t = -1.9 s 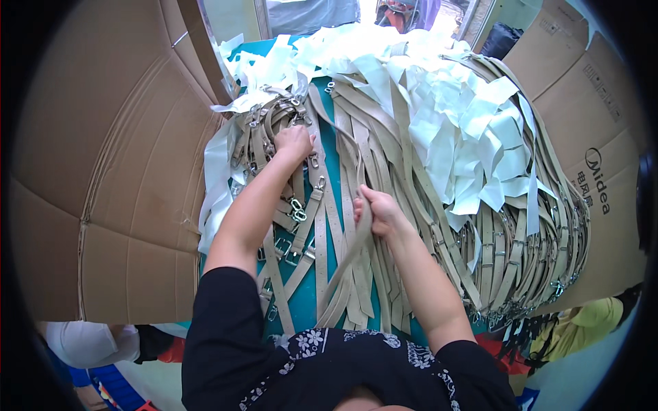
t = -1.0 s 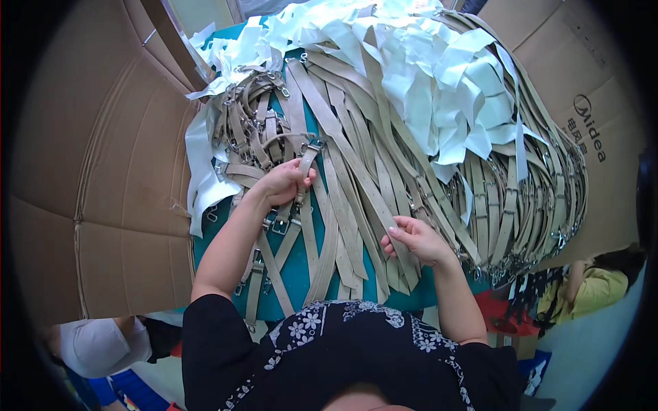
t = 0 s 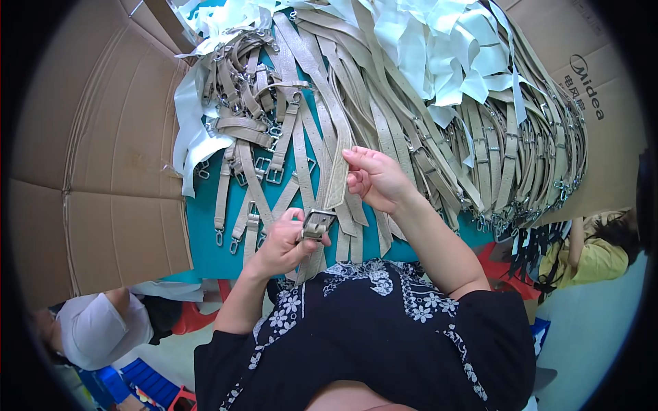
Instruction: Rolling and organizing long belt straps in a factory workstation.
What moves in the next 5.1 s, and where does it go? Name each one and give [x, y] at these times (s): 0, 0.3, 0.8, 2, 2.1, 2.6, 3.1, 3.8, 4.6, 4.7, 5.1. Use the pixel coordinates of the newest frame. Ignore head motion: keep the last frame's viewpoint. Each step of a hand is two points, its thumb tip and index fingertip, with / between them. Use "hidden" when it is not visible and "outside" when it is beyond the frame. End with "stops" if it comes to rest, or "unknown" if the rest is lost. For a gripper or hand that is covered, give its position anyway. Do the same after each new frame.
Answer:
long beige strap: [338, 121] [322, 122] [337, 121] [340, 128] [347, 127] [343, 107] [321, 117] [325, 109] [386, 42] [376, 45] [371, 72]
short beige buckle strap: [313, 232] [308, 211] [320, 203] [345, 183] [338, 181] [326, 175] [334, 210] [338, 204] [468, 130] [460, 127] [452, 155]
left hand: [317, 244]/[321, 243] [321, 215]/[320, 213] [326, 199]/[329, 182] [349, 177]/[348, 175] [342, 184]/[332, 172] [334, 212]/[322, 200] [318, 173]/[309, 173] [329, 192]/[315, 187] [306, 79]/[313, 85] [304, 52]/[306, 60] [320, 35]/[311, 34]
right hand: [348, 150]/[349, 158] [332, 178]/[331, 185] [345, 204]/[346, 173] [357, 165]/[352, 162] [357, 156]/[353, 160] [336, 138]/[344, 150] [323, 163]/[330, 173] [326, 149]/[332, 163] [438, 89]/[439, 83] [443, 108]/[444, 96] [437, 152]/[441, 135]

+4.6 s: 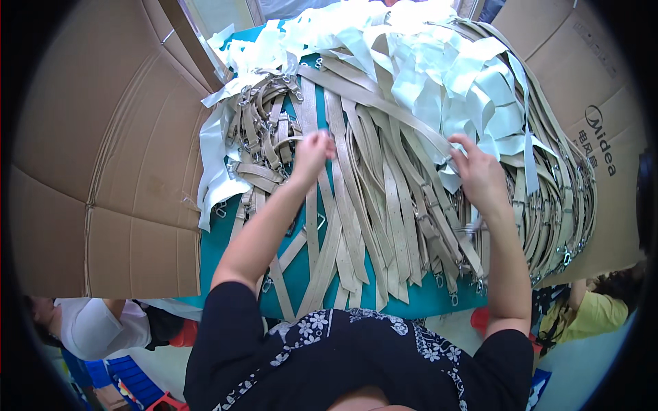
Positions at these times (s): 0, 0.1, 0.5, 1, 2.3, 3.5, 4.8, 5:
long beige strap: [399, 113] [390, 113] [387, 137] [387, 150] stops
short beige buckle strap: [473, 200] [466, 196] [457, 221] hidden hidden hidden hidden hidden
long beige strap: [311, 128] [311, 128] [311, 128] [311, 128] [311, 128] [309, 202] [323, 195] [327, 197]
short beige buckle strap: [290, 252] [290, 252] [290, 252] [290, 252] [282, 258] [229, 240] [303, 251] [313, 249]
left hand: [325, 135]/[333, 140] [327, 105]/[329, 112] [345, 86]/[336, 83] [316, 122]/[303, 105] [295, 218]/[305, 211] [223, 204]/[230, 193] [320, 242]/[317, 232] [329, 241]/[325, 233]
right hand: [448, 158]/[450, 151] [451, 178]/[454, 163] [442, 218]/[449, 201] [334, 172]/[337, 166] [318, 256]/[315, 256] [299, 236]/[294, 240] [327, 291]/[336, 240] [343, 243]/[340, 225]

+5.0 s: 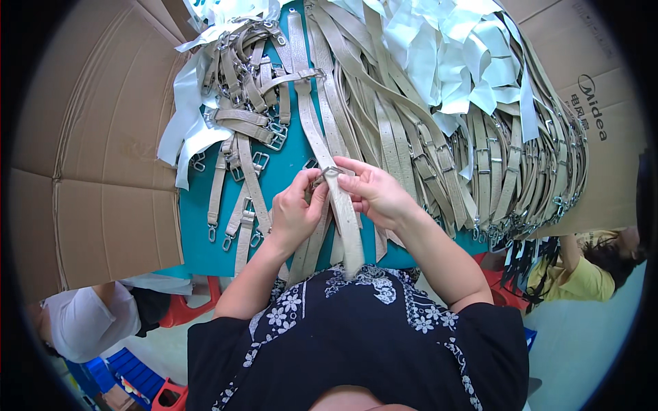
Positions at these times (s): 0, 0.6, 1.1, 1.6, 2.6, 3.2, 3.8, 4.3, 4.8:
long beige strap: [316, 139] [317, 134] [329, 120] [310, 128] [314, 131] [315, 124] [350, 124] [444, 38] [449, 41]
short beige buckle strap: [311, 189] [312, 186] [312, 197] [308, 232] [330, 230] [322, 222] [436, 193] [509, 154] [471, 167]
left hand: [324, 183]/[318, 175] [329, 178]/[322, 173] [314, 217]/[303, 206] [302, 185]/[295, 182] [311, 203]/[306, 202] [322, 213]/[309, 221] [311, 71]/[333, 75] outside [312, 76]/[304, 85]
right hand: [340, 184]/[333, 166] [354, 176]/[332, 169] [334, 172]/[328, 179] [313, 179]/[313, 192] [320, 173]/[317, 185] [328, 162]/[323, 175] [409, 184]/[417, 163] [500, 148]/[508, 129] [320, 111]/[326, 97]

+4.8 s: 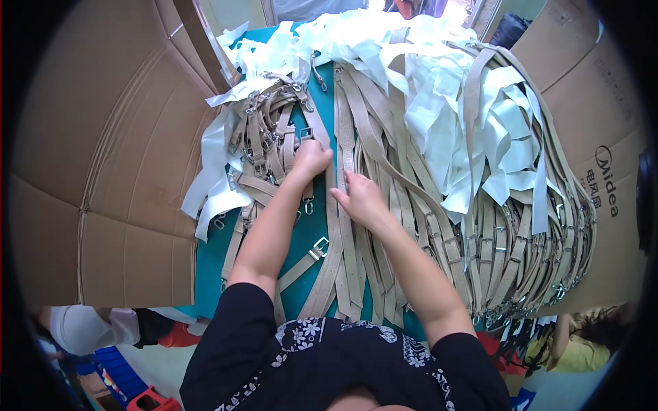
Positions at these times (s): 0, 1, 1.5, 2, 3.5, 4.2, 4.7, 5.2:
long beige strap: [330, 180] [386, 152] [356, 203] [361, 183] [349, 192] [336, 203] [328, 215] [329, 221]
short beige buckle strap: [307, 180] [307, 180] [316, 161] [305, 270] [316, 297] [306, 285] [321, 269] [333, 285]
left hand: [334, 151]/[326, 158] [327, 13]/[336, 20] [324, 145]/[309, 132] [307, 214]/[315, 210] [330, 285]/[333, 274] [325, 272]/[326, 263] [333, 256]/[336, 247] [350, 276]/[344, 277]
right hand: [337, 193]/[345, 178] [448, 249]/[450, 202] [378, 272]/[387, 251] [378, 231]/[367, 241] [344, 235]/[338, 241] [329, 257]/[321, 260] [342, 311]/[353, 263] [369, 264]/[353, 260]

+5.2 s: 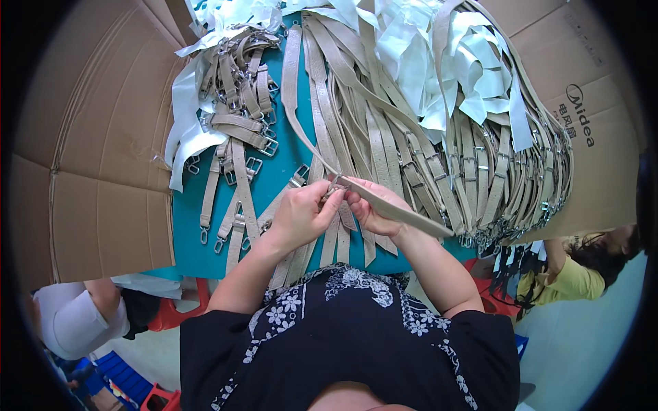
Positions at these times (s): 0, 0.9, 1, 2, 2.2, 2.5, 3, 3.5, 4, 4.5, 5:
long beige strap: [308, 144] [323, 127] [322, 127] [306, 118] [305, 117] [321, 127] [460, 41] [474, 58] stops
short beige buckle strap: [324, 193] [317, 188] [315, 189] [309, 209] [317, 212] [376, 216] [514, 152] [508, 153] [508, 153] hidden hidden
bundle of beige buckled straps: hidden hidden hidden hidden hidden hidden hidden [372, 91] [383, 78] [400, 106] [407, 125]
left hand: [338, 193]/[331, 196] [325, 218]/[312, 198] [324, 222]/[314, 205] [317, 208]/[299, 198] [309, 219]/[300, 219] [312, 131]/[322, 150] outside [342, 54]/[324, 67] [351, 46]/[332, 47] [392, 146]/[395, 149] [415, 118]/[407, 147]
right hand: [356, 181]/[339, 179] [340, 154]/[339, 167] [339, 153]/[338, 165] [323, 152]/[320, 169] [321, 157]/[320, 173] [357, 156]/[361, 164] [499, 125]/[503, 108] [361, 104]/[375, 79] [382, 101]/[401, 78] [405, 138]/[423, 144] [402, 163]/[410, 155]

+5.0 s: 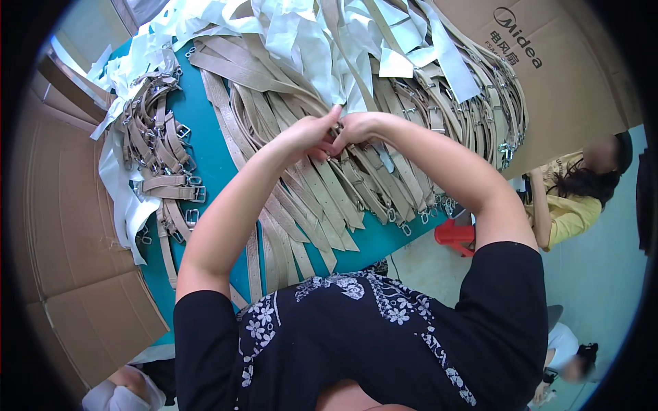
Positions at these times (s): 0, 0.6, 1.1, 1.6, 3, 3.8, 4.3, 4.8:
bundle of beige buckled straps: [324, 115] [328, 107] [308, 97] outside outside stops
pile of long beige straps: [293, 185] [293, 185] [293, 185] [293, 185] [259, 136] [234, 148] [241, 144] [246, 154]
heap of white paper strips: [319, 43] [319, 43] [319, 43] [319, 43] [290, 13] [282, 17] [306, 29] [316, 44]
beige strap with buckle: hidden hidden hidden hidden [323, 109] [323, 109] [305, 80] [316, 108]
left hand: [329, 106]/[334, 136] [327, 121]/[334, 123] [174, 49]/[207, 34] unknown
right hand: [333, 155]/[342, 142] [337, 132]/[338, 138] [388, 175]/[376, 152] [507, 23]/[494, 4] [270, 53]/[279, 41] [220, 42]/[227, 52] [250, 33]/[256, 32] [301, 95]/[293, 89]

